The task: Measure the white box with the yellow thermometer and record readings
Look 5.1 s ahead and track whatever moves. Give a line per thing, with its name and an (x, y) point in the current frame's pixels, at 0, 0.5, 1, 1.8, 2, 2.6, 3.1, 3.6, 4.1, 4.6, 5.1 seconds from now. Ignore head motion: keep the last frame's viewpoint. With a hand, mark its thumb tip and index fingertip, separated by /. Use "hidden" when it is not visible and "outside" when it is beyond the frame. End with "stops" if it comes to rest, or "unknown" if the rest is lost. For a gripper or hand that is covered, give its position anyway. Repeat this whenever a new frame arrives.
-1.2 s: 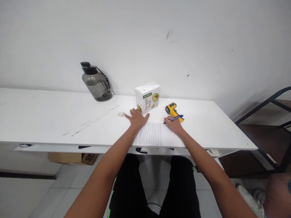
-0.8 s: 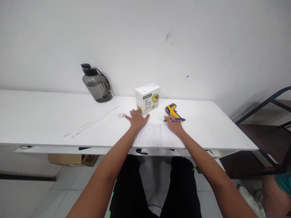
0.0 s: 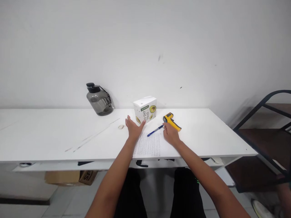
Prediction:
yellow infrared thermometer: (170, 121) (168, 119) (171, 120) (163, 116) (163, 116) (162, 117) (166, 118) (173, 116) (172, 114) (169, 118) (169, 119)
left hand: (144, 121)/(128, 116) (145, 121)/(130, 116) (145, 116)/(135, 111) (147, 118)/(136, 109) (147, 119)/(137, 109) (147, 119)/(137, 110) (144, 116)/(134, 110) (145, 116)/(134, 110) (144, 116)/(134, 110) (147, 119)/(137, 111) (149, 122)/(140, 114)
right hand: (166, 129)/(163, 124) (164, 117)/(173, 113) (166, 123)/(173, 124) (169, 116)/(165, 123) (169, 117)/(164, 122) (170, 116)/(163, 122) (173, 112)/(166, 119) (181, 112)/(171, 117) (179, 112)/(172, 119) (172, 115)/(173, 121) (172, 116)/(173, 116)

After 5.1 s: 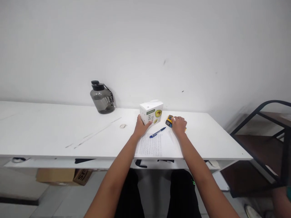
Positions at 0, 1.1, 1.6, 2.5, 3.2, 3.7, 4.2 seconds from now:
yellow infrared thermometer: (171, 121) (177, 126) stops
blue pen: (158, 133) (171, 138) (173, 134) (173, 135) (173, 134) (174, 134) (176, 136)
right hand: (174, 118)/(174, 118) (166, 132)/(165, 135) (167, 133)/(168, 139) (167, 133)/(167, 139) (168, 133)/(168, 139) (168, 133)/(168, 139) (170, 130)/(167, 130)

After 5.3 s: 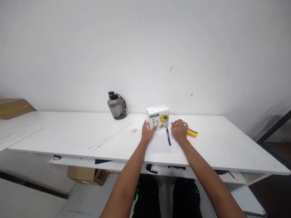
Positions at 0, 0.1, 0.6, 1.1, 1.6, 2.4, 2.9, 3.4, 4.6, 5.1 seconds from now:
yellow infrared thermometer: (187, 130) (183, 125) (179, 120) (169, 120) (170, 122) (181, 116) (182, 119) (179, 118) (181, 127) (181, 127)
blue pen: (169, 137) (169, 137) (169, 137) (169, 137) (169, 137) (169, 137) (169, 137) (169, 137) (172, 139) (175, 136)
left hand: (156, 126)/(146, 120) (157, 124)/(146, 119) (160, 121)/(152, 119) (160, 121)/(153, 119) (160, 122)/(154, 119) (157, 118)/(152, 118) (158, 119)/(153, 118) (158, 119)/(153, 118) (160, 124)/(151, 122) (160, 123)/(151, 121)
right hand: (174, 125)/(172, 123) (179, 125)/(180, 122) (176, 123)/(182, 122) (169, 124)/(172, 123) (168, 126)/(172, 124) (178, 119)/(182, 119) (187, 121)/(179, 122) (182, 119)/(176, 122) (169, 134)/(168, 130) (171, 134)/(172, 135)

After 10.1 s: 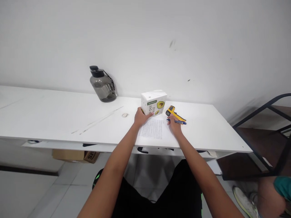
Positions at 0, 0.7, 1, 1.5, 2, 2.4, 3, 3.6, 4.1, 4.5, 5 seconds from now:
white avocado-print box: (154, 103) (161, 102) (158, 98) (156, 102) (149, 102) (135, 95) outside outside (140, 128) (139, 116) (140, 115)
yellow infrared thermometer: (174, 113) (174, 113) (174, 113) (174, 113) (170, 112) (175, 112) (192, 186) outside (191, 134) (187, 126) (188, 125)
blue pen: hidden (174, 122) (175, 125) (170, 126) (164, 125) stops
left hand: (153, 113)/(144, 108) (154, 112)/(145, 108) (153, 112)/(145, 108) (153, 113)/(145, 109) (150, 112)/(143, 108) (142, 107)/(136, 106) (144, 176)/(132, 151) (131, 211)/(122, 188) (138, 129)/(126, 124) (141, 125)/(131, 123) (142, 126)/(131, 122)

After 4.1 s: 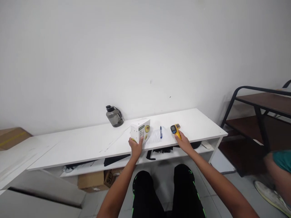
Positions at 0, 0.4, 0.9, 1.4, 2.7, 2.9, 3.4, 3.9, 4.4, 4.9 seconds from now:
white avocado-print box: (140, 131) (140, 127) (140, 126) (141, 121) stops
blue pen: (161, 132) (161, 132) (161, 132) (159, 127) (168, 126) stops
left hand: (142, 137)/(134, 136) (144, 135)/(137, 135) (145, 135)/(137, 135) (144, 131)/(135, 131) stops
right hand: (177, 135)/(177, 131) (176, 131)/(178, 127) (165, 130)/(159, 127) (160, 126)/(161, 126) (161, 125)/(163, 129) stops

